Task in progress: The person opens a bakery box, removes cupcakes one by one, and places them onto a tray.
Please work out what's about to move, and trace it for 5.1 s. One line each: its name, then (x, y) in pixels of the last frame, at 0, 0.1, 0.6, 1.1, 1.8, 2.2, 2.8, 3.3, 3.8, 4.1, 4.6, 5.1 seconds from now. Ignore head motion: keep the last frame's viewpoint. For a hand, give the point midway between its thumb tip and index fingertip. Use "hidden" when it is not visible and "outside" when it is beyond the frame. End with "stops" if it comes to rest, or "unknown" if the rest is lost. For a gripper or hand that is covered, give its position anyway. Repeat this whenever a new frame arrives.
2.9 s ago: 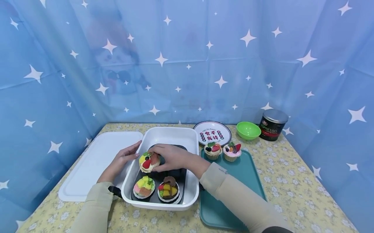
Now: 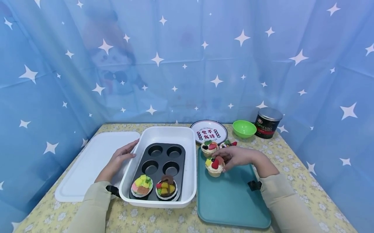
chocolate cupcake with mixed fruit: (167, 188) (167, 188) (167, 188) (167, 188) (167, 188) (167, 188) (166, 189) (166, 189) (166, 189) (164, 191) (166, 187) (177, 164)
right hand: (222, 163) (222, 164) (225, 162) (224, 158) (194, 162) (170, 180) (169, 187) (170, 189) (169, 190) (168, 191) (169, 187) (181, 165)

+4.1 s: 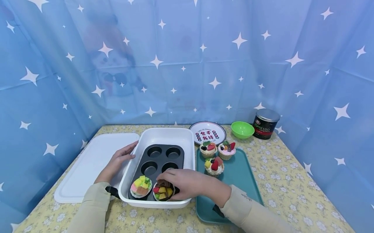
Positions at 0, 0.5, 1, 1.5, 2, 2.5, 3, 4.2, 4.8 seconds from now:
chocolate cupcake with mixed fruit: (163, 191) (165, 187) (176, 164) (201, 154) (219, 149) (227, 147) (235, 156) (233, 165) (233, 166)
right hand: (167, 191) (168, 187) (180, 165) (204, 154) (223, 148) (231, 146) (238, 156) (237, 164) (237, 167)

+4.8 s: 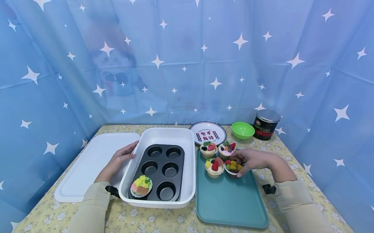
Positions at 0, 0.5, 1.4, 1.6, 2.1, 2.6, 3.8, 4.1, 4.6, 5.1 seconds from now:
right hand: (237, 167) (237, 167) (237, 161) (236, 158) (212, 165) (160, 177) (146, 186) (146, 187) (147, 188) (146, 184)

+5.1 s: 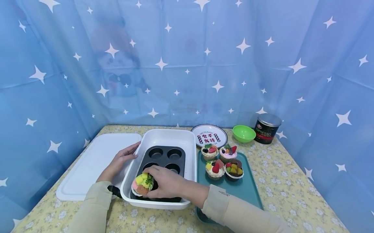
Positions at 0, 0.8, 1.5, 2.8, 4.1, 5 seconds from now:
yellow and pink topped cupcake: (143, 184) (161, 177) (175, 175) (205, 176) (211, 189) (212, 189)
right hand: (147, 184) (167, 178) (181, 176) (209, 176) (215, 188) (217, 187)

